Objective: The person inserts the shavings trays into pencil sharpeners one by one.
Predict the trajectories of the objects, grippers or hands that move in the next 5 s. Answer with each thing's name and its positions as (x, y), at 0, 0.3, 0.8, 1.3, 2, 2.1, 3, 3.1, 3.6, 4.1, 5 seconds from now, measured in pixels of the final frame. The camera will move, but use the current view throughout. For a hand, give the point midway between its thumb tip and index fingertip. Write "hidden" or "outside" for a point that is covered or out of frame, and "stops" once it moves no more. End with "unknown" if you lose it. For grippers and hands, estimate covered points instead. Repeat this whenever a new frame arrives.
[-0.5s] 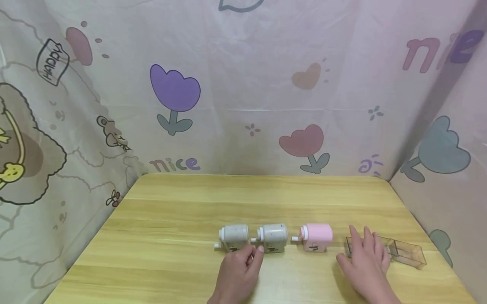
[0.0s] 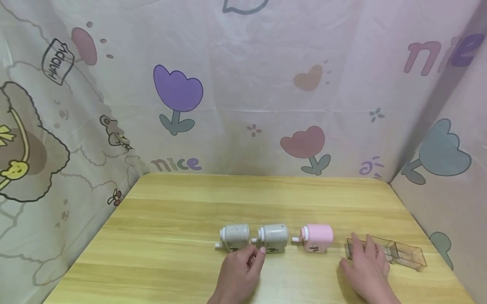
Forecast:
gray pencil sharpener: (235, 236) (235, 236) (235, 236) (237, 236) (239, 243) (239, 244) (257, 259) (258, 259) (261, 260) (268, 263) (269, 263)
clear gray shavings tray: (355, 248) (355, 249) (354, 249) (351, 252) (350, 252) (350, 251) (349, 253) (349, 254) (349, 256) (343, 261) (326, 267)
left hand: (257, 260) (257, 256) (250, 243) (235, 236) (236, 247) (236, 248) (255, 261) (256, 262) (253, 261) (261, 264) (263, 264)
right hand: (346, 248) (353, 248) (356, 250) (356, 252) (355, 253) (354, 254) (351, 257) (352, 257) (351, 259) (343, 264) (326, 271)

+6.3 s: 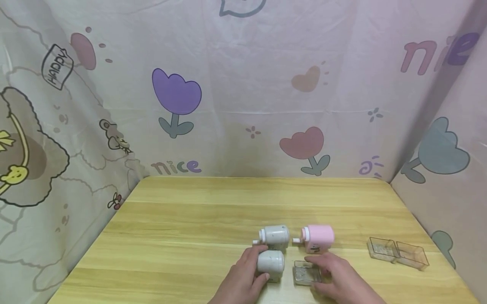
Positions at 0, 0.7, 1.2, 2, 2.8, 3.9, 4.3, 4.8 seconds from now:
clear gray shavings tray: (307, 274) (300, 275) (296, 277) (290, 279) stops
right hand: (304, 276) (297, 277) (292, 280) (286, 281) stops

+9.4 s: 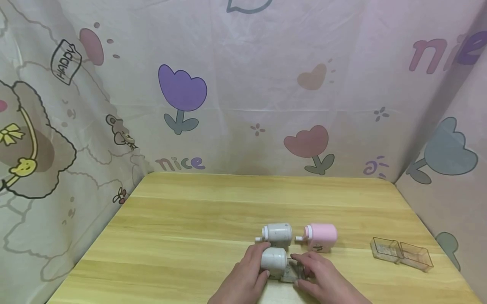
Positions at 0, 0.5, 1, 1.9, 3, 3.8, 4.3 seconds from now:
right hand: (289, 272) (288, 270) (285, 271) (279, 272) (278, 270) (277, 268) (274, 268)

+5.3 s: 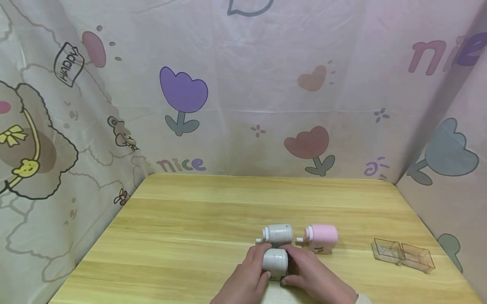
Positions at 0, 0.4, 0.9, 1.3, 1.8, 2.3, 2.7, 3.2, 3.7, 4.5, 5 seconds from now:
gray pencil sharpener: (275, 263) (275, 262) (275, 262) (274, 262) (270, 263) (245, 241) (239, 236) stops
clear gray shavings tray: (387, 251) (387, 251) (387, 251) (387, 251) (387, 251) (387, 251) (387, 251) (387, 251) (387, 251) (375, 252) (369, 252)
left hand: (267, 262) (267, 262) (267, 262) (267, 262) (264, 263) (236, 243) (230, 235) (229, 229) (263, 262) (267, 268) (266, 267)
right hand: (274, 269) (273, 269) (273, 269) (272, 269) (269, 270) (278, 272) (280, 272) (298, 270) (351, 246) unknown

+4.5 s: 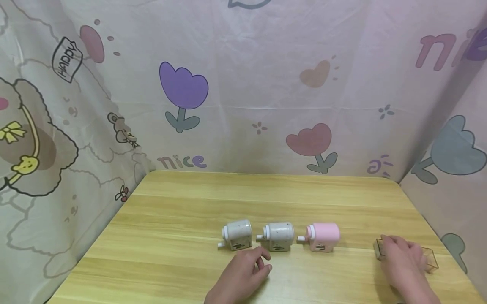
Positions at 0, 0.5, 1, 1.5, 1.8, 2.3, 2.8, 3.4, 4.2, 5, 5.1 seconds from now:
gray pencil sharpener: (279, 236) (279, 236) (279, 236) (279, 236) (280, 234) (281, 234) (281, 249) (279, 256) stops
clear gray shavings tray: (378, 252) (371, 253) (350, 267) (319, 263) (315, 264) (311, 263) (310, 262) (310, 262) (311, 263) (303, 262) (302, 262)
left hand: (267, 267) (267, 266) (270, 259) (274, 238) (275, 234) (274, 233) (275, 247) (271, 259) stops

